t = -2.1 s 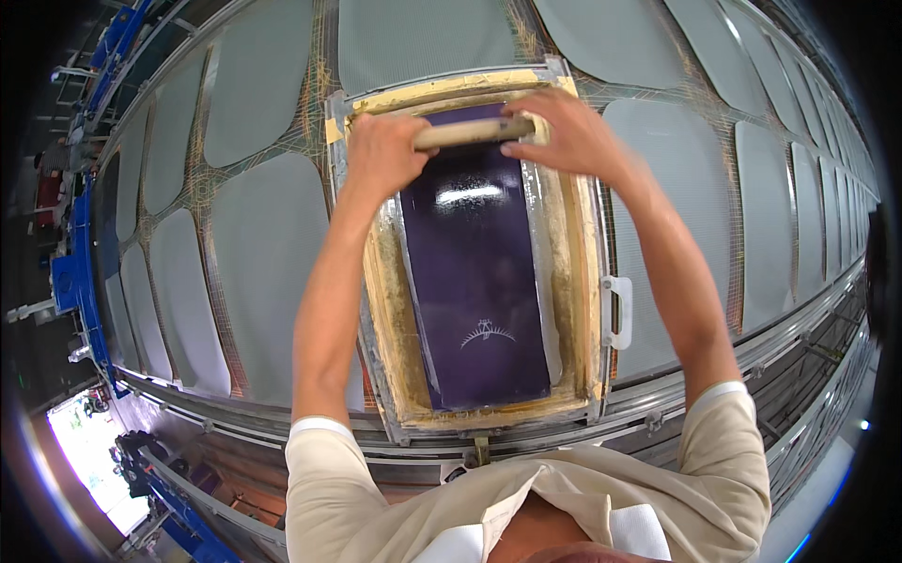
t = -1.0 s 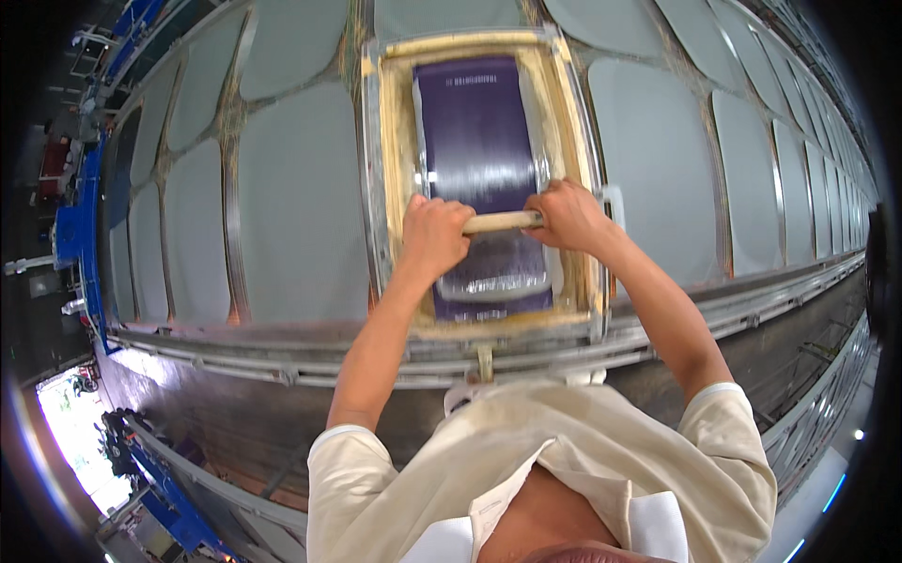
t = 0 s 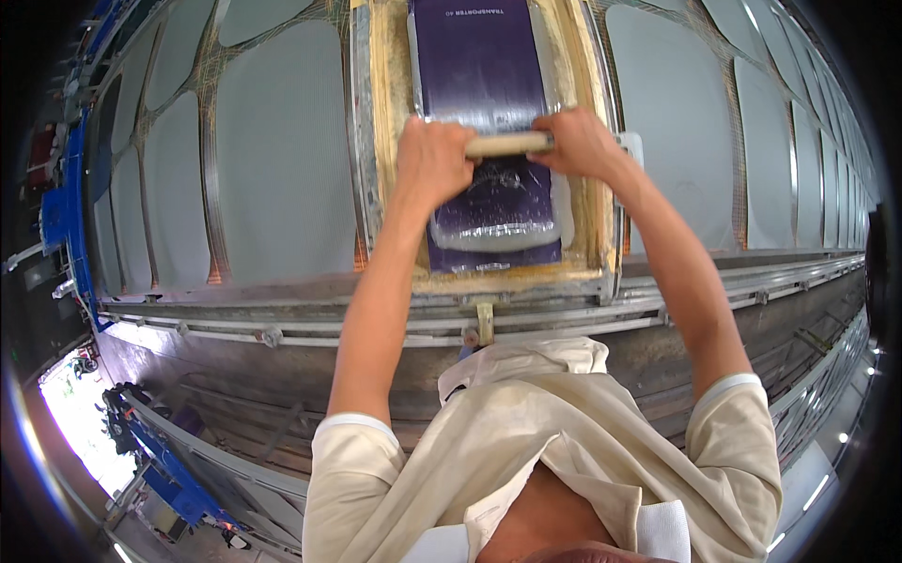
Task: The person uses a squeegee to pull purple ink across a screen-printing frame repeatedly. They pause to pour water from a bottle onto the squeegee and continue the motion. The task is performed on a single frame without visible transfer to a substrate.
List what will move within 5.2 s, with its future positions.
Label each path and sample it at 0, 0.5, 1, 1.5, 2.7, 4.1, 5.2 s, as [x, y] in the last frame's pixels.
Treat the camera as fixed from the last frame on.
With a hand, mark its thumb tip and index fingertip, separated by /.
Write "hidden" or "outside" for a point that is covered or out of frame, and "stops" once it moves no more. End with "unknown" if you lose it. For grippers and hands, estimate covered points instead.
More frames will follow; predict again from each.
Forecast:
wooden-handled squeegee: [499, 145] [520, 236] [436, 243] [312, 292] [286, 65] [287, 69] [286, 264]
screen-printing frame with purple stencil: [486, 120] [488, 114] [407, 109] [288, 149] [293, 148] [293, 148] [270, 148]
left hand: [468, 159]/[469, 144] [480, 248]/[482, 229] [398, 258]/[402, 240] [288, 305]/[289, 289] [270, 83]/[268, 71] [271, 90]/[269, 77] [270, 279]/[267, 262]
right hand: [534, 157]/[538, 135] [625, 118]/[634, 121] [566, 104]/[572, 109] [414, 118]/[428, 120] [310, 68]/[314, 49] [314, 74]/[318, 52] [394, 103]/[407, 112]

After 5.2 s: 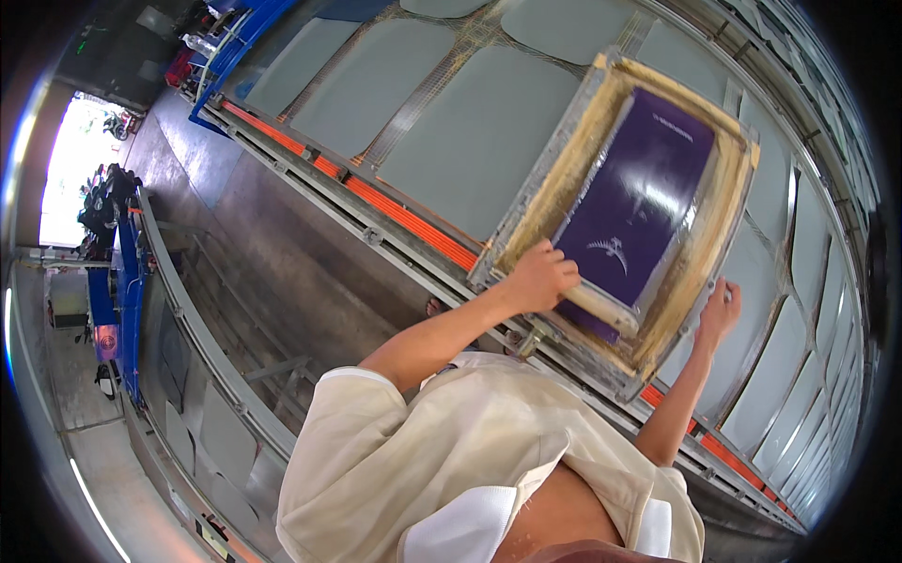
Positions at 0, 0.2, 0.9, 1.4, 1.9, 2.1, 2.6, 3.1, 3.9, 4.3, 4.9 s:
wooden-handled squeegee: [589, 298] [528, 243] [455, 190] [540, 61] [522, 91] [477, 165] [510, 111] [548, 58] [456, 199] [456, 201] [327, 152]
screen-printing frame with purple stencil: [634, 211] [565, 156] [501, 134] [496, 140] [496, 140] [496, 140] [496, 140] [496, 140] [493, 140] [507, 144] [384, 76]
left hand: [551, 290]/[569, 280] [487, 240]/[505, 226] [423, 181]/[441, 172] [518, 65]/[523, 56] [505, 93]/[508, 84] [454, 159]/[460, 152] [488, 110]/[494, 101] [530, 62]/[535, 53] [429, 193]/[439, 183] [425, 192]/[437, 187] [308, 151]/[317, 140]
right hand: [716, 276]/[712, 284] [664, 221]/[665, 227] [583, 192]/[589, 200] [564, 79]/[583, 68] [536, 110]/[548, 105] [494, 183]/[505, 174] [526, 132]/[539, 124] [560, 79]/[572, 69] [561, 181]/[581, 180] [602, 183]/[609, 195] [454, 100]/[465, 107]

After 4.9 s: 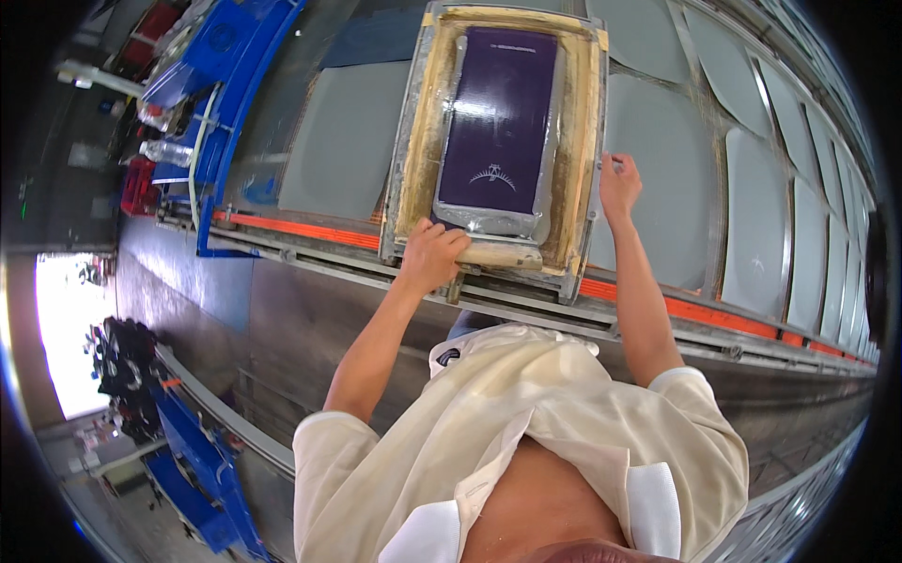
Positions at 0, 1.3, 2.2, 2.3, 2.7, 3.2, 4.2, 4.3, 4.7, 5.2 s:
wooden-handled squeegee: [488, 253] [507, 62] [510, 76] [511, 53] [513, 47] [490, 225] [358, 204] [336, 208] [326, 234] [372, 70]
screen-printing frame with purple stencil: [499, 134] [498, 145] [498, 145] [498, 145] [498, 145] [498, 145] [376, 127] [359, 128] stops
left hand: [453, 258]/[467, 242] [493, 71]/[492, 61] [492, 84]/[490, 74] [495, 60]/[492, 50] [499, 57]/[498, 46] [465, 222]/[472, 210] [335, 215]/[341, 198] [314, 219]/[320, 202] [308, 236]/[315, 221] [355, 79]/[357, 70]
right hand: [606, 153]/[611, 158] [530, 76]/[537, 65] [531, 91]/[539, 79] [533, 69]/[540, 56] [535, 64]/[540, 52] [510, 233]/[521, 216] [475, 128]/[484, 135] [453, 124]/[464, 131] [450, 133]/[463, 140] [387, 64]/[400, 53]

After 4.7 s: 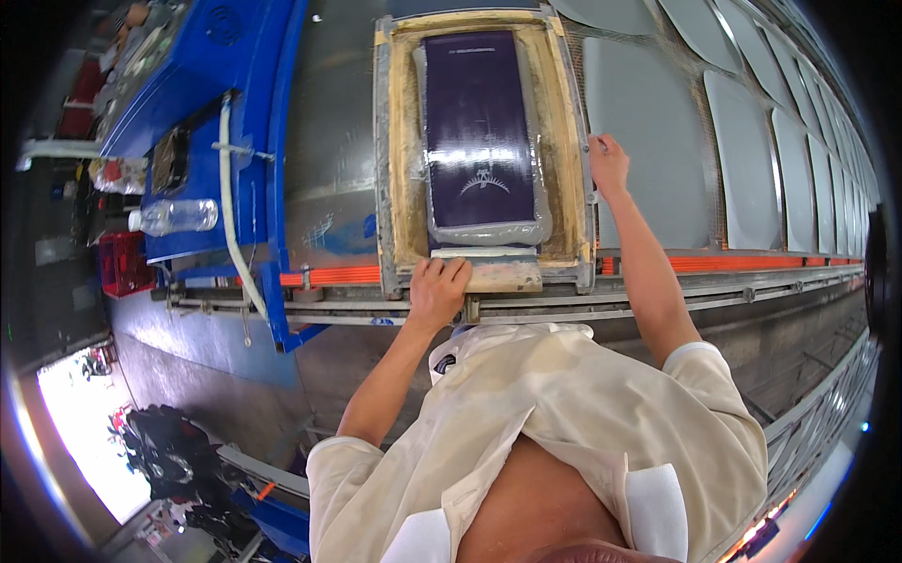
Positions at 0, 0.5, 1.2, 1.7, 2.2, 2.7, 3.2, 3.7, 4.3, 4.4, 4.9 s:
wooden-handled squeegee: [486, 276] [473, 61] [486, 134] [486, 137] [473, 27] [489, 227] [487, 247] [484, 237] [472, 28] [472, 35] [479, 198]
left hand: [455, 284]/[467, 264] [450, 71]/[451, 61] [465, 146]/[461, 135] [464, 145]/[462, 134] [459, 40]/[452, 30] [469, 231]/[467, 216] [458, 262]/[466, 244] [455, 246]/[468, 226] [452, 39]/[453, 30] [451, 46]/[451, 37] [453, 206]/[462, 187]
right hand: [590, 138]/[595, 143] [521, 57]/[526, 43] [520, 146]/[518, 126] [520, 146]/[521, 129] [503, 41]/[508, 29] [518, 231]/[520, 205] [595, 136]/[604, 136] [595, 136]/[602, 138] [600, 154]/[606, 159] [599, 153]/[605, 158] [594, 137]/[600, 139]

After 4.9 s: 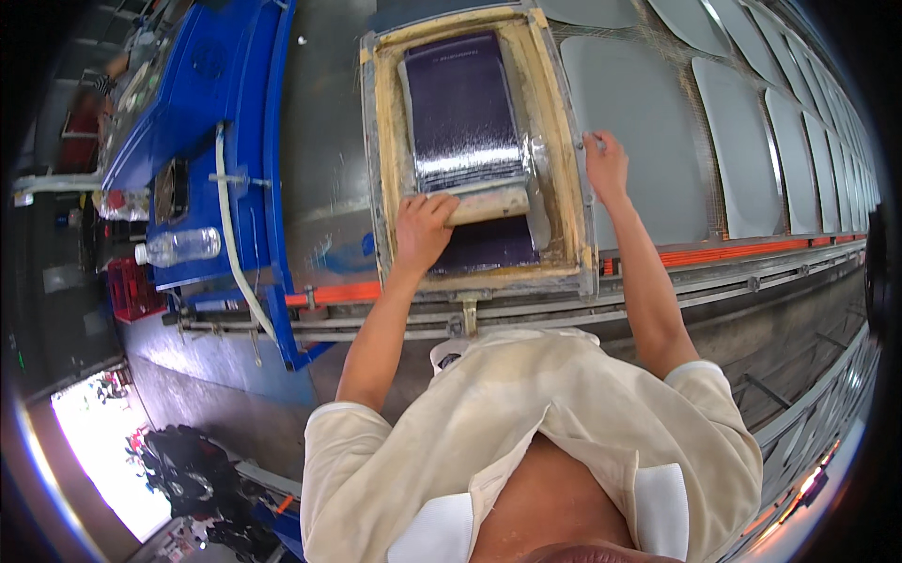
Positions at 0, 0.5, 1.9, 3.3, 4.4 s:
wooden-handled squeegee: [474, 207] [447, 216] [560, 220] [455, 127] [484, 86]
left hand: [449, 217]/[456, 197] [439, 235]/[431, 222] [545, 195]/[563, 204] [457, 154]/[439, 154] [473, 105]/[465, 96]
right hand: [587, 136]/[594, 137] [575, 188]/[584, 173] [555, 335]/[553, 339] [663, 265]/[664, 264] [664, 270]/[663, 272]

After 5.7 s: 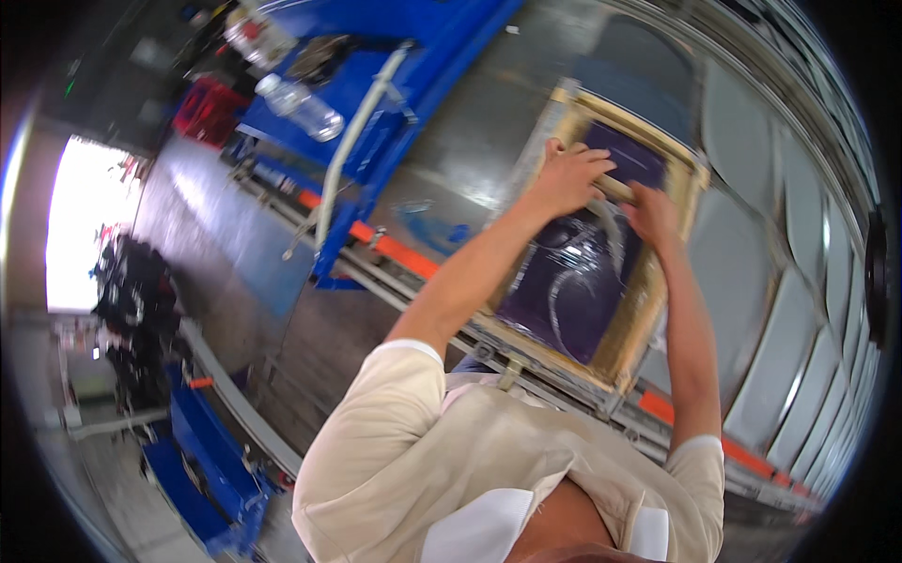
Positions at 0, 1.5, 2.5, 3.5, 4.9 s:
wooden-handled squeegee: [603, 183] [628, 200] [632, 196] [601, 205] [613, 203]
clear plastic water bottle: [302, 107] [512, 204] [571, 203] [361, 111] [300, 107]
left hand: [598, 194]/[609, 166] [503, 233]/[502, 186] [549, 192]/[570, 185] [393, 120]/[366, 99] [322, 154]/[299, 151]
right hand: [622, 207]/[627, 190] [652, 225]/[655, 217] [647, 218]/[651, 208] [621, 222]/[622, 209] [633, 221]/[632, 207]

